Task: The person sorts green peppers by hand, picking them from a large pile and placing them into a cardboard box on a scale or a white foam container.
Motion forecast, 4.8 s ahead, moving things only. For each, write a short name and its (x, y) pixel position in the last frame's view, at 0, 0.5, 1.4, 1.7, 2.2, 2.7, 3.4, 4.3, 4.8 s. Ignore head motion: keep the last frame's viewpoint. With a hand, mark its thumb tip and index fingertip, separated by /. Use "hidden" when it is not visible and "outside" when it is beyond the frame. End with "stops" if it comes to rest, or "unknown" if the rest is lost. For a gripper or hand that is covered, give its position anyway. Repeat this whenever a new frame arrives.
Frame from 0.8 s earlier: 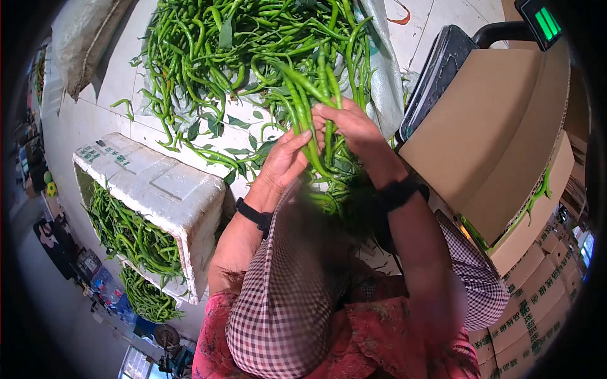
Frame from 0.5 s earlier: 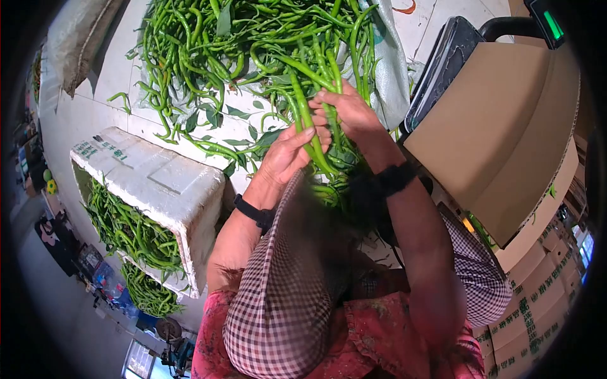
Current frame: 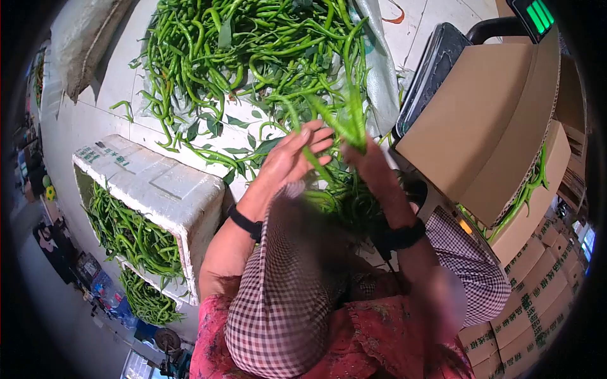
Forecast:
bunch of green peppers: (349, 123) (362, 122) (375, 117) (381, 120) (382, 119) (378, 112) (468, 236) (544, 307) (547, 291)
pair of long green peppers: hidden hidden (325, 83) (349, 74) (353, 68) (273, 76) (397, 284) (517, 346) (545, 279)
left hand: (310, 128)/(326, 130) (287, 103)/(287, 92) (315, 114)/(312, 108) (341, 92)/(343, 93) (354, 87)/(347, 85) (299, 117)/(306, 101) (344, 349)/(378, 260) (474, 374)/(494, 341) (526, 300)/(529, 266)
right hand: (343, 149)/(342, 136) (353, 150)/(347, 146) (362, 140)/(359, 133) (368, 140)/(364, 134) (367, 141)/(368, 134) (370, 138)/(358, 118) (469, 264)/(452, 193) (492, 350)/(513, 316) (525, 325)/(533, 285)

